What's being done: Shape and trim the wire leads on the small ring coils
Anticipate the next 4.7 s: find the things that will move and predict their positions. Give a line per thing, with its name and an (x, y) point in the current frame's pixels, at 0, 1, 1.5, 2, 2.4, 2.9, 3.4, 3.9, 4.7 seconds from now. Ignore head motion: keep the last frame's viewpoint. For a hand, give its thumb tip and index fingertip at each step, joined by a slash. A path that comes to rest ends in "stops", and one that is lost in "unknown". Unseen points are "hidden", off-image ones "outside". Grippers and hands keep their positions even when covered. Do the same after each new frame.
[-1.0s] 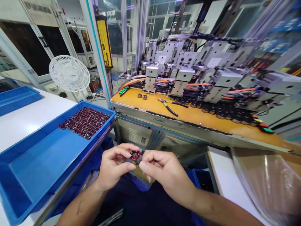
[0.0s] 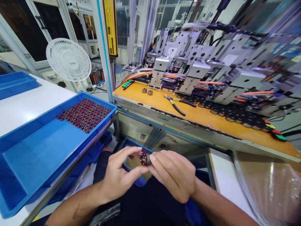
small ring coil with red windings: (145, 159) (144, 156) (144, 162) (143, 161) (141, 157) (120, 145) (126, 143) (125, 143) (132, 150)
cutting pliers with green and black handles: (176, 103) (176, 103) (176, 103) (176, 103) (176, 103) (172, 102) (175, 106) (162, 160) (149, 175)
left hand: (148, 170)/(144, 153) (145, 162)/(150, 158) (144, 168)/(150, 163) (142, 167)/(149, 160) (137, 164)/(146, 162) (119, 151)/(123, 148) (123, 148)/(126, 146) (124, 146)/(127, 144) (131, 157)/(137, 152)
right hand: (150, 165)/(151, 160) (183, 166)/(182, 168) (158, 164)/(157, 171) (160, 170)/(151, 163) (163, 126)/(165, 131) (168, 107)/(173, 107) (172, 114)/(175, 107) (162, 166)/(157, 153) (153, 196)/(147, 165)

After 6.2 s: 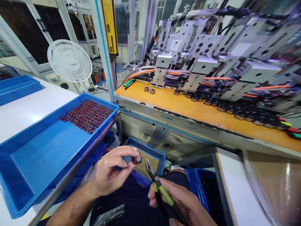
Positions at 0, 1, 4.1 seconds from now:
small ring coil with red windings: (136, 159) (136, 161) (62, 121)
cutting pliers with green and black handles: (158, 185) (154, 184) (170, 105)
left hand: (131, 164)/(127, 169) (131, 165)/(128, 171) (70, 119)/(66, 117)
right hand: (170, 217)/(152, 177) (165, 217)/(151, 177) (191, 106)/(192, 109)

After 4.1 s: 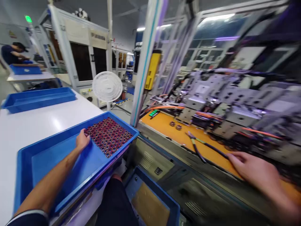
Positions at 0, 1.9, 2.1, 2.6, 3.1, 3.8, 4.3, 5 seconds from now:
small ring coil with copper windings: (172, 124) (177, 212) (185, 220) (190, 220) outside outside outside outside
left hand: (93, 132)/(90, 129) outside/(171, 185) outside/(184, 193) outside/(190, 192) outside/(200, 211) outside outside outside

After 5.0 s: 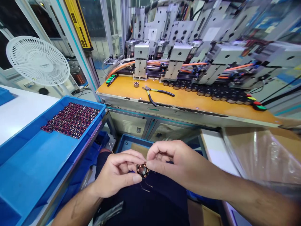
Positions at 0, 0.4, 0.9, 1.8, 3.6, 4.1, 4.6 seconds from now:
small ring coil with copper windings: (143, 170) (142, 173) (140, 174) (140, 182) hidden hidden (137, 162)
left hand: (142, 181)/(145, 165) (141, 183)/(145, 169) (140, 187)/(139, 166) (135, 195)/(146, 173) unknown
right hand: (145, 165)/(150, 170) (146, 164)/(150, 176) (148, 170)/(152, 182) (155, 187)/(146, 187) unknown

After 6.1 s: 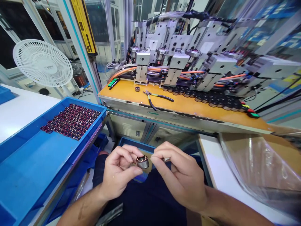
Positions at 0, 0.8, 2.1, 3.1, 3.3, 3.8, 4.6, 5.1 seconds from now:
small ring coil with copper windings: (142, 162) (140, 164) (146, 159) (145, 164) (141, 163) (124, 154) (129, 150) (129, 153)
cutting pliers with green and black handles: (154, 98) (154, 98) (154, 98) (154, 98) (154, 98) (148, 96) (155, 175) (149, 173)
left hand: (142, 169)/(133, 163) (137, 172)/(136, 163) (146, 166)/(150, 152) (145, 169)/(152, 164) (140, 171)/(147, 165) (122, 159)/(126, 156) (128, 154)/(132, 150) (127, 158)/(132, 155)
right hand: (155, 156)/(154, 165) (146, 171)/(140, 170) (148, 170)/(150, 159) (163, 172)/(151, 163) (151, 165)/(161, 181) (146, 99)/(150, 97) (159, 190)/(149, 166) (154, 189)/(143, 162)

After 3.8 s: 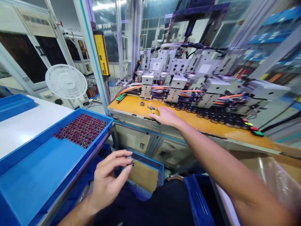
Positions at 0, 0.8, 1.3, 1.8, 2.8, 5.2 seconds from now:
small ring coil with copper windings: (130, 161) (135, 159) (135, 162) (136, 161) (135, 165) (59, 144)
cutting pliers with green and black handles: (153, 110) (158, 187) (152, 184) (151, 181) (152, 186) hidden
left hand: (129, 166)/(133, 164) (134, 163)/(138, 159) (133, 167)/(138, 163) (134, 168)/(139, 163) (133, 175)/(131, 161) (61, 140)/(59, 141)
right hand: (151, 114)/(155, 112) (163, 206)/(153, 177) (158, 203)/(147, 173) (152, 194)/(143, 173) (167, 214)/(155, 180) unknown

